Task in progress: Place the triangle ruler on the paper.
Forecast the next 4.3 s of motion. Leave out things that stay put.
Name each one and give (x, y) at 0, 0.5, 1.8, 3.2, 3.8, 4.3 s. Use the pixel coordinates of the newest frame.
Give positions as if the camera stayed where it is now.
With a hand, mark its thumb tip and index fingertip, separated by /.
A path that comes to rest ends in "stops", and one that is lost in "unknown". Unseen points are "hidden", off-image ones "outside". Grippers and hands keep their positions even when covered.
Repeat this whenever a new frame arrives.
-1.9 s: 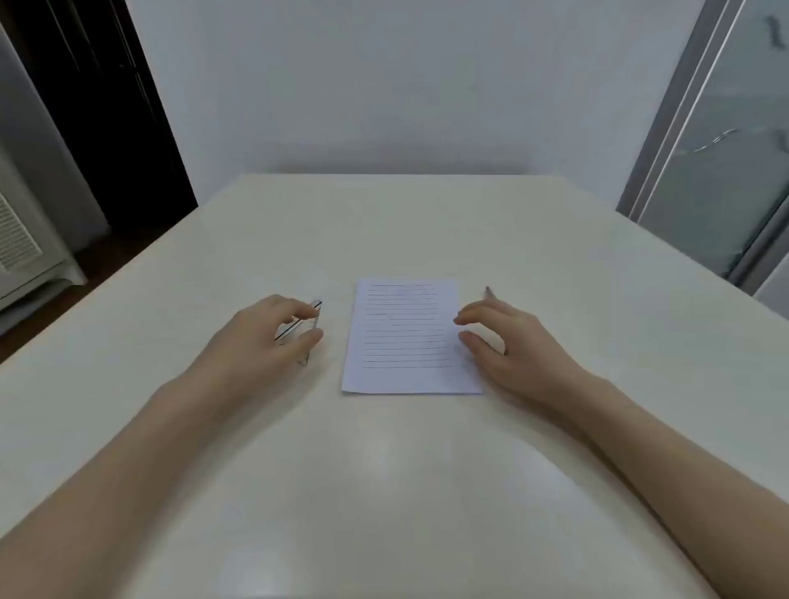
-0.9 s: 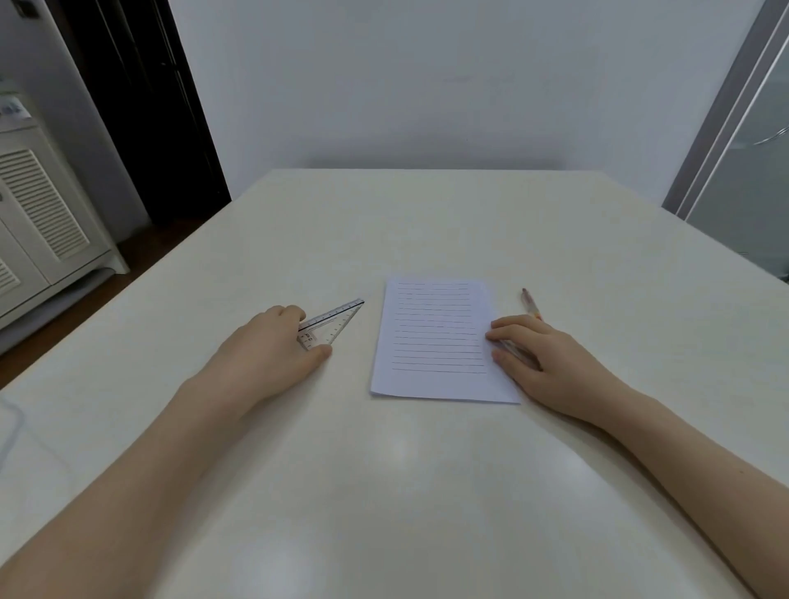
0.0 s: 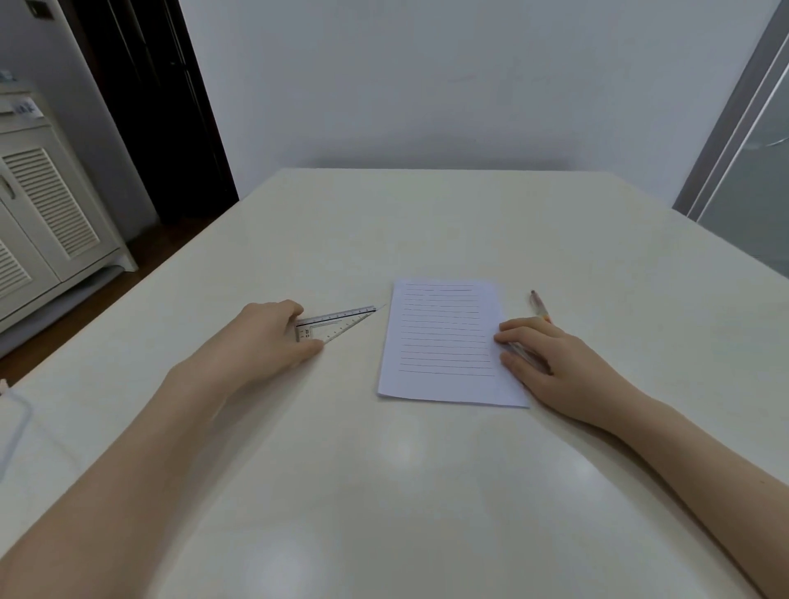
clear triangle ruler: (324, 326) (323, 326) (426, 377) (438, 389) (443, 398) (443, 398)
left hand: (318, 335)/(298, 328) (316, 338)/(301, 305) (410, 368)/(416, 351) (402, 417)/(431, 402) (403, 427)/(437, 408) (401, 427)/(436, 409)

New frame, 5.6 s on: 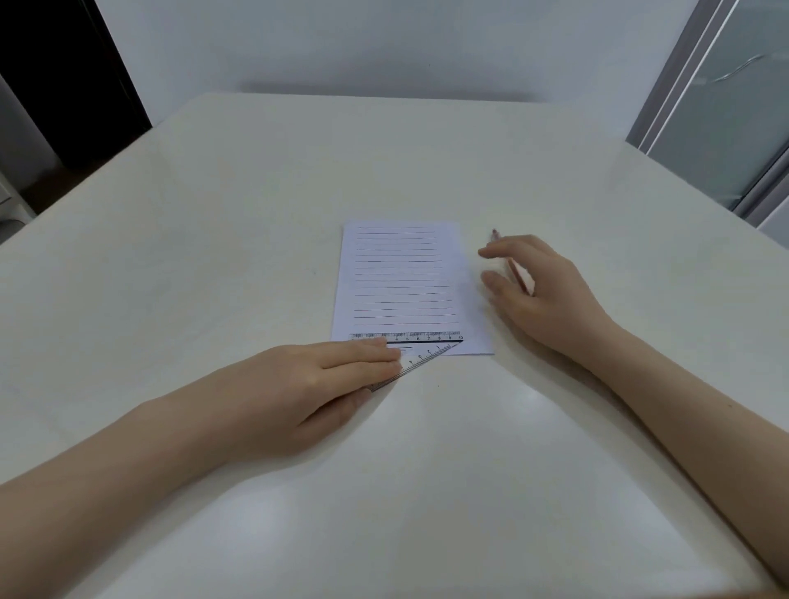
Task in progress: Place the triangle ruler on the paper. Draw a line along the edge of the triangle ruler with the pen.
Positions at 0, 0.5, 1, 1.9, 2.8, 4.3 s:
red click pen: (514, 270) (503, 253) (509, 233) (531, 243) (518, 237) (397, 262)
right hand: (490, 274)/(481, 257) (499, 246)/(519, 259) (506, 218)/(505, 232) (565, 166)/(543, 250) (511, 200)/(453, 249) (367, 290)/(374, 297)

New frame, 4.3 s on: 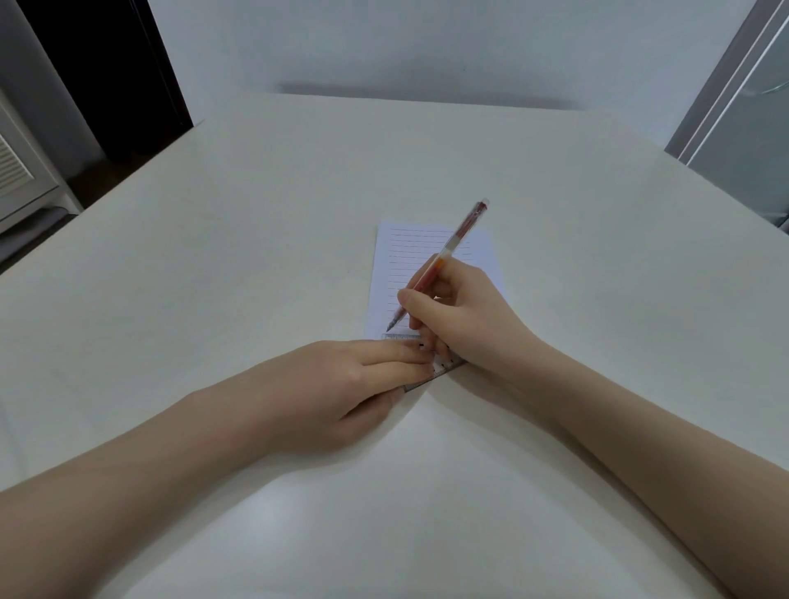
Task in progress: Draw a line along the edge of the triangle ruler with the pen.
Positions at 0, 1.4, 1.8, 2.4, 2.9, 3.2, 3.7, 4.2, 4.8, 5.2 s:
red click pen: (438, 264) (439, 262) (469, 265) (514, 269) (559, 271) (583, 272) (599, 273) (607, 275) (637, 266) (625, 269)
left hand: (394, 381)/(435, 367) (394, 381)/(441, 362) (395, 385)/(431, 372) (397, 386)/(431, 372) (396, 386)/(431, 374) (397, 386)/(433, 373) (403, 381)/(434, 372) (397, 385)/(435, 370) (403, 389)/(431, 376) (401, 396)/(434, 380)
right hand: (403, 291)/(409, 298) (405, 292)/(413, 298) (429, 293)/(435, 299) (462, 295)/(462, 297) (490, 296)/(494, 301) (502, 297)/(510, 304) (509, 298)/(515, 304) (508, 300)/(516, 304) (529, 265)/(535, 284) (525, 276)/(527, 287)

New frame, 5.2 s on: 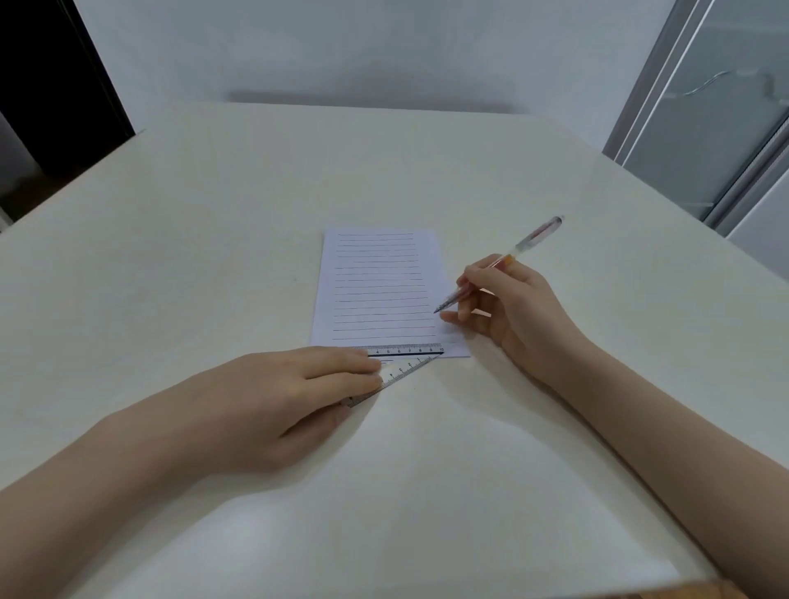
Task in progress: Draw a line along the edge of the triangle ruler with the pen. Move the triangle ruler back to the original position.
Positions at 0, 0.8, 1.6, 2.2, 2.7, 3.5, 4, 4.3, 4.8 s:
clear triangle ruler: (385, 364) (386, 363) (385, 362) (384, 362) (383, 360) (359, 373) (331, 329) (253, 283) (264, 290)
red click pen: (501, 262) (526, 220) (505, 261) (489, 273) (471, 249) stops
left hand: (344, 400)/(379, 381) (346, 401)/(378, 384) (346, 400)/(378, 381) (343, 400)/(378, 381) (345, 399)/(375, 375) (351, 403)/(363, 338) (317, 329)/(332, 295) (253, 281)/(245, 268) (264, 284)/(250, 282)
right hand: (463, 274)/(465, 284) (566, 149)/(539, 228) (487, 239)/(497, 253) (469, 262)/(476, 256) (467, 262)/(480, 242) (429, 288)/(430, 277) stops

